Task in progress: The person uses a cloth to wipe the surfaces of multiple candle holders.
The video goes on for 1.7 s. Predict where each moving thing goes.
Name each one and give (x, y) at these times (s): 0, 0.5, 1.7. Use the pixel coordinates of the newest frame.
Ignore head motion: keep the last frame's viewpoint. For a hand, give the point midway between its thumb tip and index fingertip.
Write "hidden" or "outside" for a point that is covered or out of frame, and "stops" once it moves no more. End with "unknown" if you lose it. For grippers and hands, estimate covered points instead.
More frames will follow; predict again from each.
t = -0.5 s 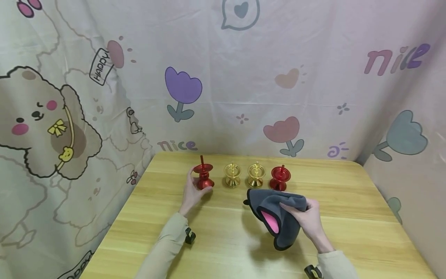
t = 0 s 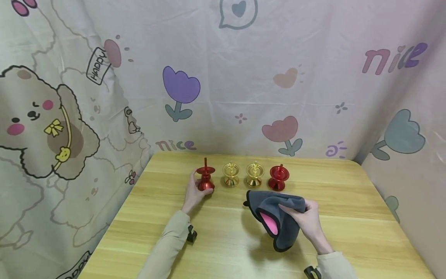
gray and pink cloth: (277, 217) (278, 217) (317, 207)
left hand: (199, 180) (199, 182) (176, 183)
right hand: (278, 203) (279, 204) (311, 193)

